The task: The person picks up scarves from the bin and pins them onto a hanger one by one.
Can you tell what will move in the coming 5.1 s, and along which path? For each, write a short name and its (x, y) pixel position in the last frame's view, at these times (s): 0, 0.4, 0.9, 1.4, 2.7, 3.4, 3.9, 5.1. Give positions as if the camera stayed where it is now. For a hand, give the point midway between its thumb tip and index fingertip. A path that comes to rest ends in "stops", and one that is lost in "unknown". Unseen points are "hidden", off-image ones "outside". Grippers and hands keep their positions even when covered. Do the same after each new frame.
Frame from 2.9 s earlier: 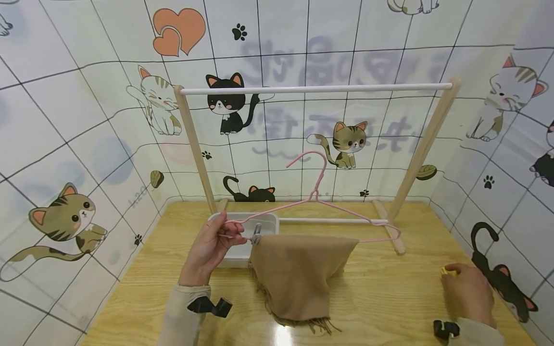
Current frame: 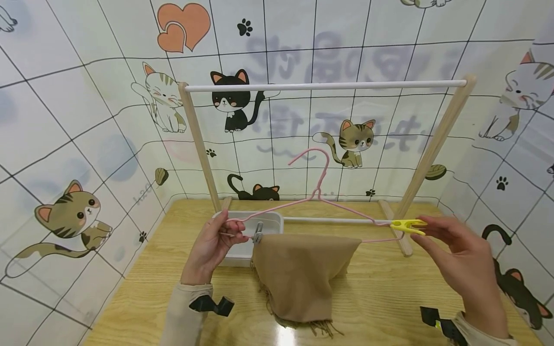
yellow clothespin: (408, 226) (386, 231) (377, 235) (373, 237) (359, 243) (355, 245) (355, 238) (354, 240)
right hand: (421, 229) (401, 234) (393, 238) (386, 239) (369, 242) (363, 244) (363, 239) (376, 216)

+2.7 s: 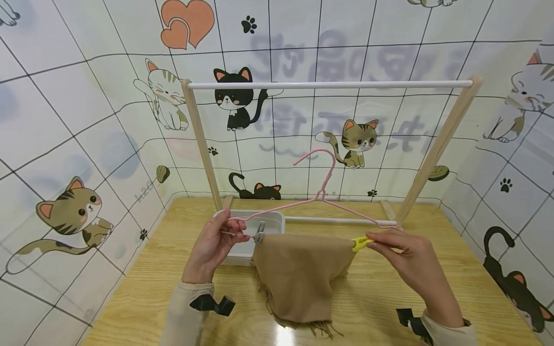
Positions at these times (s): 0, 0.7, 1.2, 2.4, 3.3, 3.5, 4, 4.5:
pink wire hanger: (320, 202) (323, 204) (320, 202) (319, 202) (319, 201) (320, 201) (329, 197) (340, 185)
tan fringed scarf: (302, 277) (301, 277) (302, 277) (301, 277) (302, 277) (302, 277) (311, 274) (324, 264)
yellow clothespin: (362, 243) (358, 246) (358, 239) (357, 240) (359, 243) (361, 244) (371, 241) (385, 234)
gray clothespin: (260, 234) (261, 234) (259, 234) (258, 233) (260, 233) (260, 233) (271, 225) (282, 216)
left hand: (237, 218) (238, 219) (237, 220) (236, 218) (239, 218) (240, 217) (219, 196) (196, 180)
right hand: (372, 243) (366, 244) (366, 239) (379, 217) (375, 237) (380, 239) (398, 237) (405, 230)

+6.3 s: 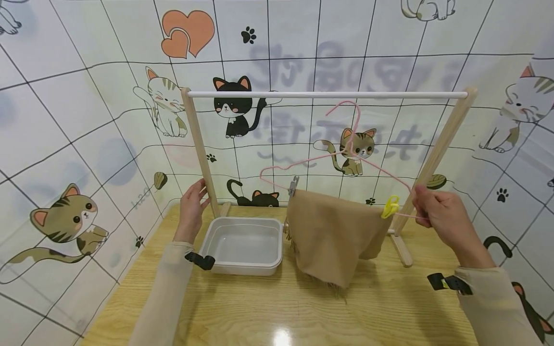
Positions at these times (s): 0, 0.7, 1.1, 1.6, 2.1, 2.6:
pink wire hanger: (350, 158) (346, 139) (342, 135) (339, 131) (337, 134) (337, 137)
tan fringed scarf: (334, 236) (329, 218) (326, 215) stops
yellow clothespin: (390, 208) (386, 192) (380, 189) (377, 184) stops
gray clothespin: (293, 185) (292, 170) (288, 167) stops
right hand: (420, 202) (417, 188) (411, 183) (406, 177) (401, 179) (402, 182)

